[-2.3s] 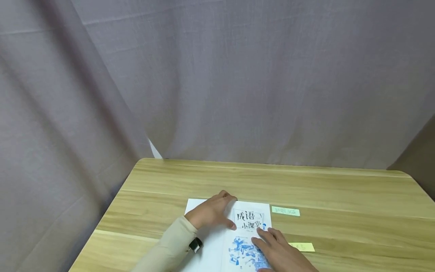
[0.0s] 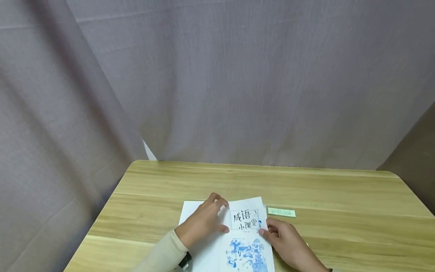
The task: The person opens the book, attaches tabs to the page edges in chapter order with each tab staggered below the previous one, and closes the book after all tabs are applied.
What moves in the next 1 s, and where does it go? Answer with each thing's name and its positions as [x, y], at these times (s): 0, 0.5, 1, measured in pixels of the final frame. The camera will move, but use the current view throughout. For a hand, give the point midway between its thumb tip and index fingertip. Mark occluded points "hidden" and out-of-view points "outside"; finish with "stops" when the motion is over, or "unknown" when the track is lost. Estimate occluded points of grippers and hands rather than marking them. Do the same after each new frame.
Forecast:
left hand: [235, 219] [230, 232] [229, 238]

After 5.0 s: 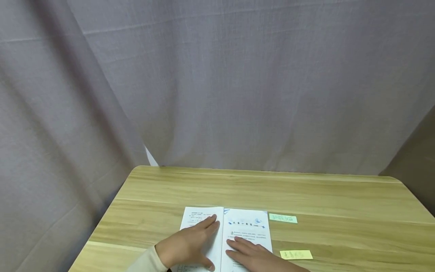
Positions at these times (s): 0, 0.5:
right hand: [237, 263] [252, 261]

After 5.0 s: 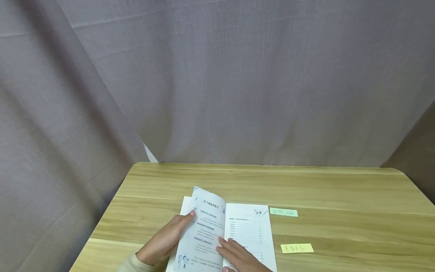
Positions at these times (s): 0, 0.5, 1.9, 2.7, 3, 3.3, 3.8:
left hand: [210, 217] [205, 225] [220, 237] [224, 236] [227, 231] [226, 233] [223, 236]
right hand: [227, 255] [228, 254] [230, 254] [231, 257] [231, 256] [232, 255] [245, 252]

